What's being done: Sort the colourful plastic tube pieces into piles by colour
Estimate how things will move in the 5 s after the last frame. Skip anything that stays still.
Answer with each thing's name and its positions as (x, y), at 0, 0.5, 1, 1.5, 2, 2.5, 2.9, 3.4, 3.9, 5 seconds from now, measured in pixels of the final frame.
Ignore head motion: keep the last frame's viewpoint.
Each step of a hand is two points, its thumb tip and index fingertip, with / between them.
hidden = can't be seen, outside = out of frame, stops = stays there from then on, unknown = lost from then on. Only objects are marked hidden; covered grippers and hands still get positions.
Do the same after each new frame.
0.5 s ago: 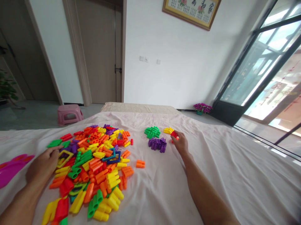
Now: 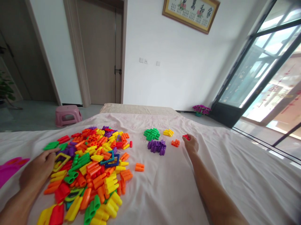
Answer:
orange double tube piece: (125, 157) (125, 157) (125, 157) (125, 157) (130, 155) (133, 157) stops
orange triple tube piece: (127, 176) (127, 176) (127, 176) (127, 176) (127, 176) (127, 176) (127, 176) (125, 171) (132, 153) (172, 144)
right hand: (184, 137)/(187, 135) (178, 139)/(177, 136) (177, 136)/(174, 134) (130, 159)/(123, 153) (132, 154)/(128, 152) (137, 152)/(136, 155) (137, 171)/(136, 163) (125, 177)/(123, 173) (133, 154)/(131, 149) (177, 138)/(174, 134)

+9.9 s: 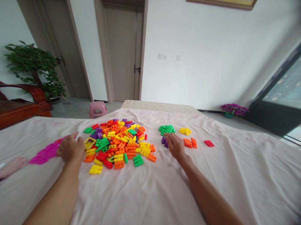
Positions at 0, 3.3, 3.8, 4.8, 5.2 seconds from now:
yellow triple tube piece: (145, 151) (184, 125) (180, 125) (180, 129) (180, 129)
left hand: (81, 137)/(78, 133) (91, 134)/(93, 134) (91, 134)/(93, 134) unknown
right hand: (167, 138)/(163, 137) (186, 128)/(186, 127) (184, 128)/(184, 124) (184, 126)/(183, 123) (147, 140)/(146, 138)

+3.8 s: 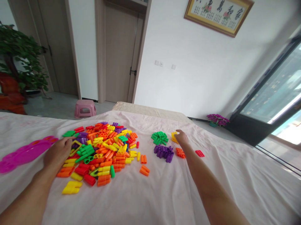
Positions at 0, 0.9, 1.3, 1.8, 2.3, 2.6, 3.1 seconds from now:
yellow double tube piece: (134, 154) (134, 154) (134, 154) (137, 146) (174, 138) stops
right hand: (176, 136)/(177, 132) (177, 134)/(175, 131) (139, 149)/(138, 146) (140, 147)/(140, 144) (177, 139)/(175, 137) (178, 139)/(175, 135) (143, 152)/(142, 150)

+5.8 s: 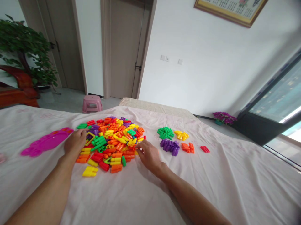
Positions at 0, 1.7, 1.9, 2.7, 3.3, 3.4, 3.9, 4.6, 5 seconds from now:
orange triple tube piece: (130, 153) (135, 160) (149, 147) (194, 148) (192, 150) stops
orange tube piece: hidden hidden hidden (124, 161) (124, 161) (124, 161) (124, 161) (129, 156) (163, 135)
right hand: (138, 150)/(135, 148) (134, 166)/(135, 158) (147, 152)/(147, 142) (190, 148)/(195, 148) (193, 146)/(195, 146) (193, 144)/(193, 143) (136, 166)/(133, 161) (135, 160)/(132, 157) (168, 136)/(166, 133)

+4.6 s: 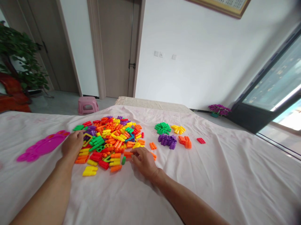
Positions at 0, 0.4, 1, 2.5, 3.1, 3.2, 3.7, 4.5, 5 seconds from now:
orange tube piece: (128, 154) (160, 131) (186, 137) (183, 138) (183, 138) (183, 138) (183, 138) hidden hidden
orange tube piece: hidden hidden hidden (119, 150) (119, 150) (119, 149) (142, 134) (188, 143) hidden
right hand: (134, 156)/(131, 154) (164, 131)/(162, 129) (188, 137)/(186, 135) (140, 146)/(137, 142) (125, 146)/(119, 144) (124, 145)/(117, 143) (145, 137)/(142, 134) (194, 139)/(193, 140) (173, 129)/(171, 129)

